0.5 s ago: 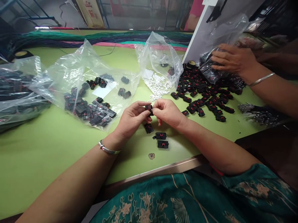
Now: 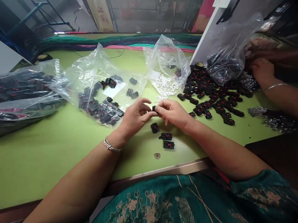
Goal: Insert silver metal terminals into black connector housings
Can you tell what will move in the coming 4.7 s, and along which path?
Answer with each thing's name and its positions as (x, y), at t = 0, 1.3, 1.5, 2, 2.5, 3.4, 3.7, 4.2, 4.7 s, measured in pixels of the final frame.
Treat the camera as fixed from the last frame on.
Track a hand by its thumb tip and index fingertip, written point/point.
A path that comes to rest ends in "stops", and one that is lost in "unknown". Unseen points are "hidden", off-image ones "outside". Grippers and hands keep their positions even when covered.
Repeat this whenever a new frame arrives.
black connector housing with red clip: (154, 109) (170, 129) stops
black connector housing with red clip: hidden (150, 108) (149, 108) (148, 108) (149, 106) (155, 110) (156, 111) (150, 103) (151, 105)
small silver-white terminal: hidden hidden hidden hidden (162, 103) (156, 107) hidden hidden hidden
left hand: (154, 110)/(150, 103) (153, 109)/(150, 100) (152, 109)/(150, 101) (149, 110)/(153, 108) (152, 109)/(150, 102) (157, 112)/(158, 101) (157, 116)/(158, 104) (151, 107)/(150, 97) (152, 108)/(151, 99)
right hand: (155, 107)/(159, 112) (169, 99)/(166, 102) (169, 101)/(165, 103) (165, 102)/(166, 105) (162, 102)/(162, 104) (156, 107)/(157, 108) (156, 111)/(159, 104) (171, 97)/(170, 98) (169, 100)/(164, 102)

